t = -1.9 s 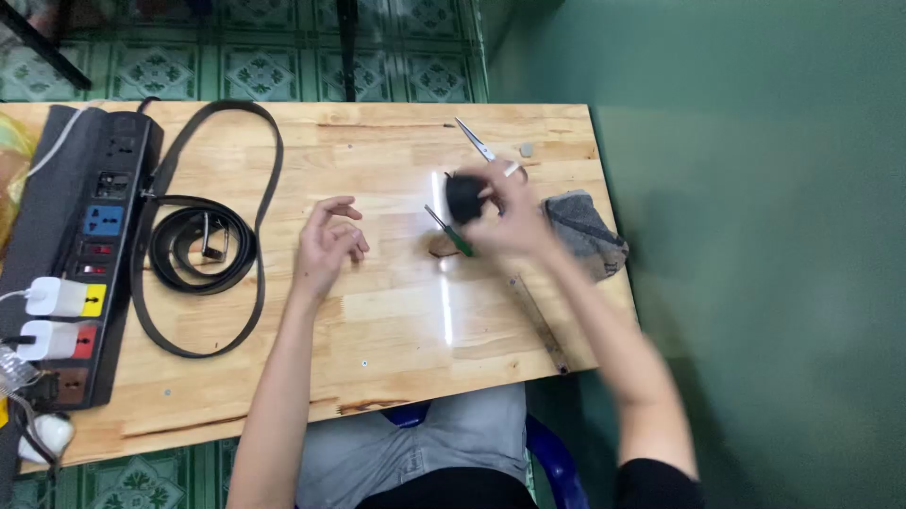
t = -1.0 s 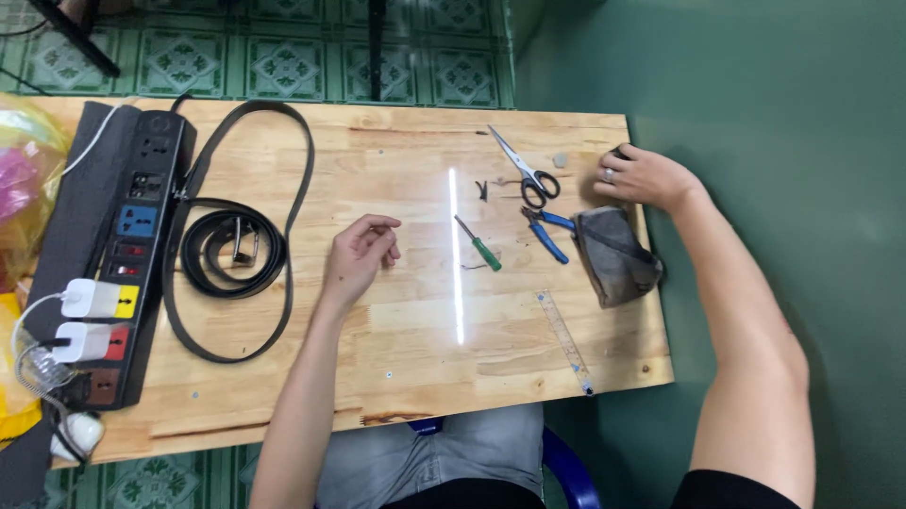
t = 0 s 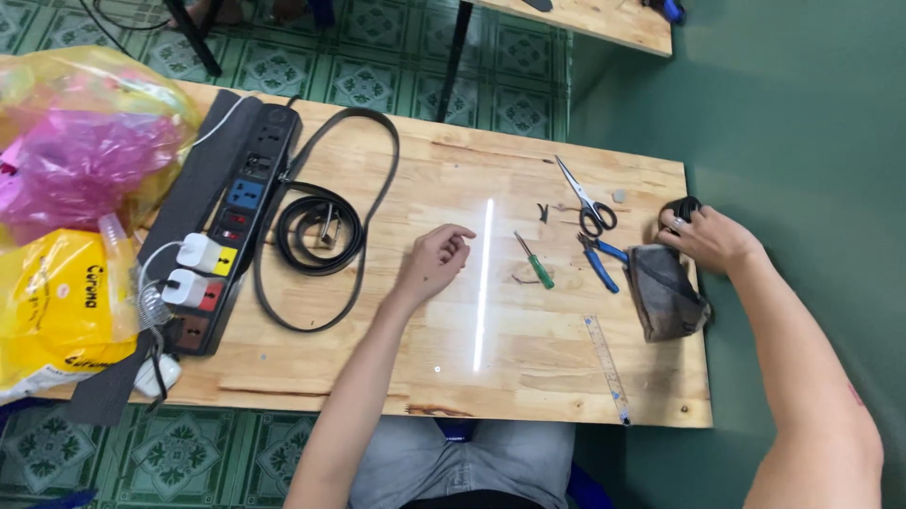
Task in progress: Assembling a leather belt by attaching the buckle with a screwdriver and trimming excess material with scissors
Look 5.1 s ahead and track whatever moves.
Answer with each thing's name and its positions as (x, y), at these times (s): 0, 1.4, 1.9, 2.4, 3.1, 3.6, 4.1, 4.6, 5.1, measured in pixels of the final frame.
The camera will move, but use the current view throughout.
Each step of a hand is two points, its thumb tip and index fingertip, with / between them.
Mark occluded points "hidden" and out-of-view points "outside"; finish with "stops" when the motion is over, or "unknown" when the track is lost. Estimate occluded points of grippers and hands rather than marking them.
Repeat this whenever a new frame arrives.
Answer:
green-handled screwdriver: (535, 263) (535, 263) (535, 263) (535, 263) (522, 259) (511, 255) stops
left hand: (463, 247)/(473, 241) (464, 251)/(471, 233) (464, 251)/(472, 237) (471, 255)/(480, 251) (447, 237)/(453, 238) (429, 216)/(434, 211) (432, 218)/(440, 219) (364, 222)/(361, 206) (341, 212)/(344, 188)
right hand: (688, 238)/(667, 233) (674, 272)/(646, 258) (674, 269)/(653, 257) (610, 248)/(606, 233) (504, 252)/(502, 251) (508, 253)/(505, 243) stops

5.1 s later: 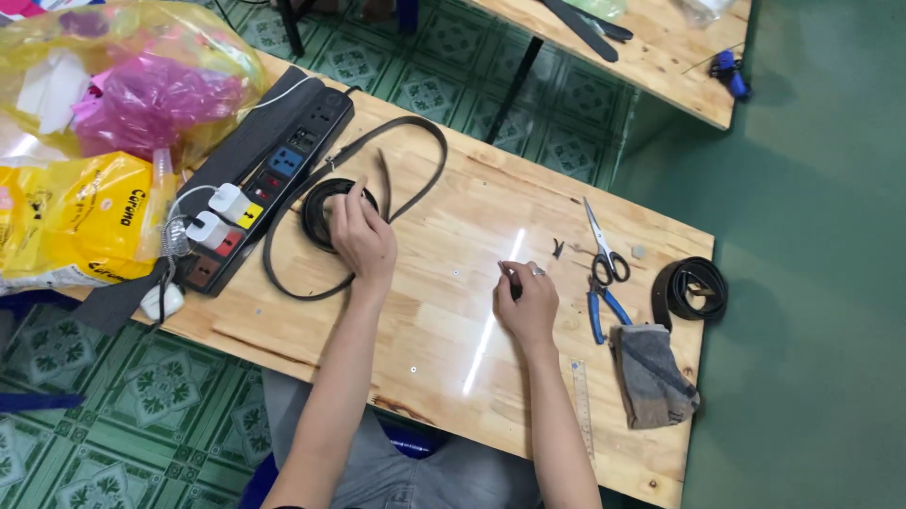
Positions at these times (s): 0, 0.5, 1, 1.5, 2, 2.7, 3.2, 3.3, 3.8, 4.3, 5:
wide black leather belt with square buckle: (334, 212) (397, 220) (435, 210) (428, 207) (435, 211) (480, 212) (502, 195) (508, 177) (495, 206) (546, 181) (557, 252)
green-handled screwdriver: (512, 280) (516, 279) (524, 303) (518, 295) (511, 307) stops
left hand: (356, 198)/(365, 177) (491, 261)/(504, 249) (514, 303)/(499, 287) (506, 276)/(482, 295) (499, 261)/(496, 285) (484, 253)/(480, 235) (421, 208)/(475, 205) (424, 201)/(475, 194) (469, 188)/(487, 138) (493, 175)/(511, 155) (411, 215)/(421, 195)
right hand: (502, 277)/(502, 267) (505, 274)/(506, 263) (541, 270)/(534, 249) (520, 278)/(530, 261) (519, 278)/(502, 267) (603, 288)/(600, 296) (616, 297)/(606, 305) (606, 295)/(595, 307) (595, 298)/(588, 309) (584, 286)/(573, 297) (580, 263)/(559, 259)

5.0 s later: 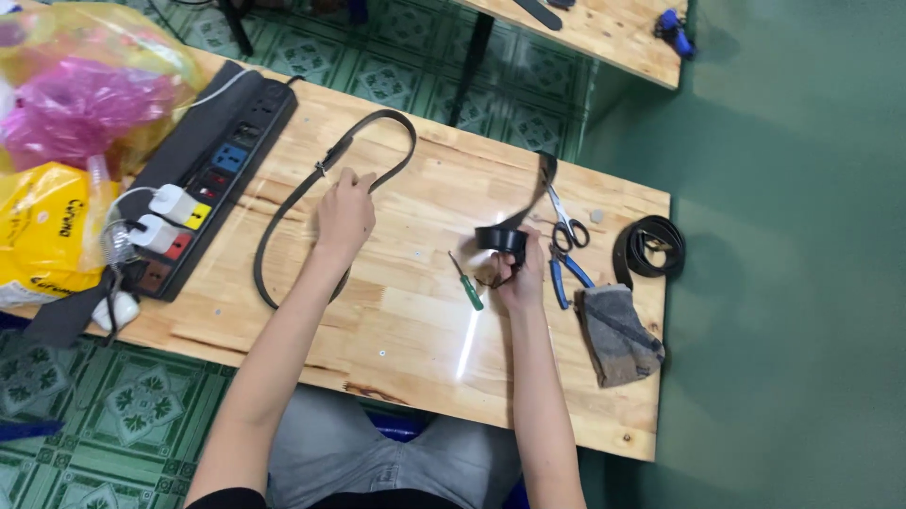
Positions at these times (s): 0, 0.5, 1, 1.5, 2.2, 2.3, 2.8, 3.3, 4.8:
wide black leather belt with square buckle: (517, 223) (515, 210) (471, 186) (475, 189) (482, 189) (480, 187) (466, 193) (467, 192) (474, 186)
left hand: (367, 200)/(374, 179) (478, 187)/(486, 215) (477, 123)/(470, 90) (482, 181)/(450, 162) (473, 250)/(472, 236) (473, 256)/(472, 235) (457, 227)/(467, 224) (456, 232)/(463, 228) (464, 232)/(473, 234)
right hand: (538, 232)/(518, 230) (505, 245)/(509, 236) (484, 244)/(493, 235) (473, 245)/(468, 234) (480, 250)/(484, 223) (479, 249)/(482, 224) (471, 251)/(486, 232) (468, 254)/(486, 235) (469, 244)/(478, 232)

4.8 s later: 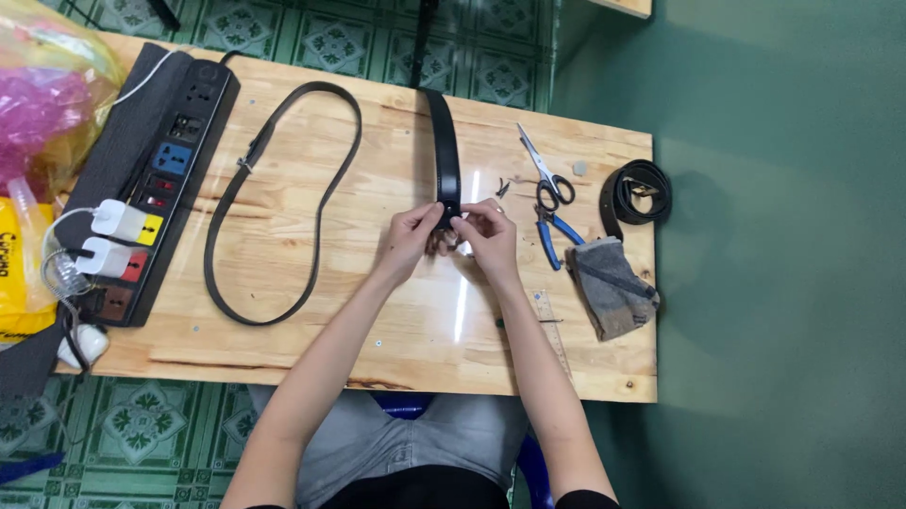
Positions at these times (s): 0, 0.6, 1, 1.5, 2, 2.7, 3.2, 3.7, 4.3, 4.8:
wide black leather belt with square buckle: (447, 156) (433, 167) (425, 165) (428, 163) (435, 154) (436, 150) (439, 152) (441, 151) (445, 157) (448, 155)
green-handled screwdriver: (504, 322) (504, 322) (504, 322) (504, 313) (494, 220) (484, 219) (477, 216) (473, 215) (483, 226) (483, 228)
left hand: (443, 206)/(453, 207) (425, 200)/(442, 204) (412, 192)/(431, 192) (419, 198)/(436, 194) (423, 196)/(436, 193) (417, 192)/(418, 197) (422, 192)/(424, 198) (425, 193)/(427, 199) (439, 202)/(439, 206) (443, 202)/(440, 212)
right hand: (450, 219)/(458, 205) (479, 213)/(468, 207) (505, 213)/(486, 214) (509, 311)/(506, 304) (531, 214)/(530, 215) (508, 224)/(516, 222) (494, 226)/(507, 225) (491, 224)/(503, 225) (491, 228)/(489, 226) (491, 226)/(491, 222)

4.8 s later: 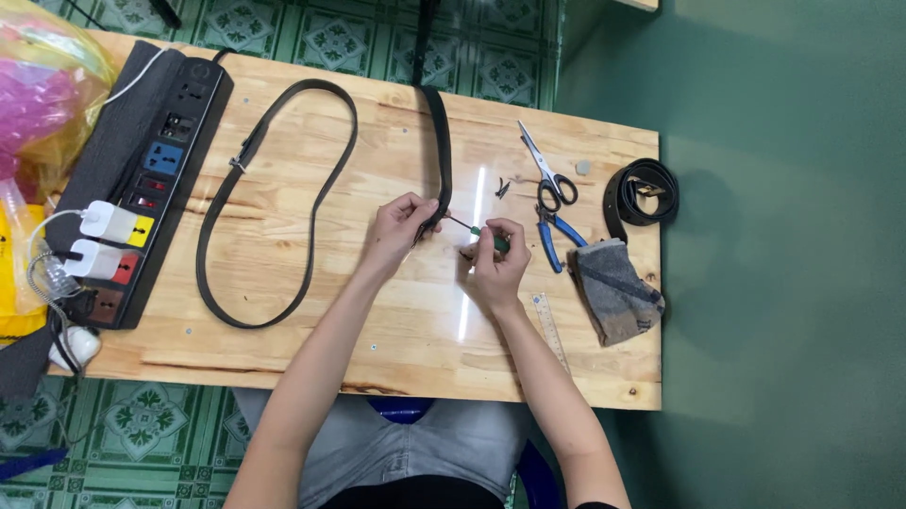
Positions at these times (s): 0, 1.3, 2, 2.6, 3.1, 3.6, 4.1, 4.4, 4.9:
right hand: (488, 229)/(488, 224) (479, 237)/(497, 211) (488, 230)/(491, 220) (491, 233)/(492, 219) (487, 232)/(495, 218) (493, 231)/(496, 215) (483, 230)/(502, 209) (489, 228)/(499, 211) (483, 229)/(488, 220)

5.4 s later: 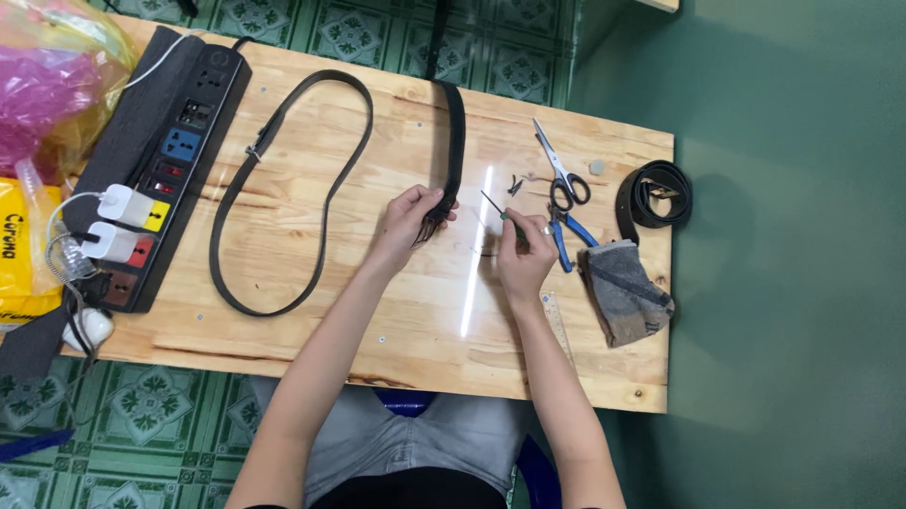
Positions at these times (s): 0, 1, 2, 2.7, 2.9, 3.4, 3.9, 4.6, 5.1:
wide black leather belt with square buckle: (456, 147) (456, 152) (459, 157) (453, 159) (456, 158) (455, 159) (449, 145) (459, 157) (469, 160)
green-handled screwdriver: (504, 216) hidden (492, 228) (497, 232) (498, 233) (497, 232) (515, 239) stops
left hand: (442, 190)/(442, 204) (457, 217)/(456, 219) (467, 216)/(465, 220) (464, 216)/(461, 221) (465, 218)/(463, 221) (460, 215)/(458, 220) (444, 205)/(446, 209) (453, 224)/(456, 227) (450, 222)/(455, 221)
right hand: (506, 219)/(506, 210) (465, 227)/(464, 220) (508, 215)/(508, 212) (563, 226)/(564, 229) (564, 229)/(566, 229) (569, 219)/(563, 218) (439, 232)/(459, 198) (465, 221)/(475, 191) (464, 224)/(466, 201)

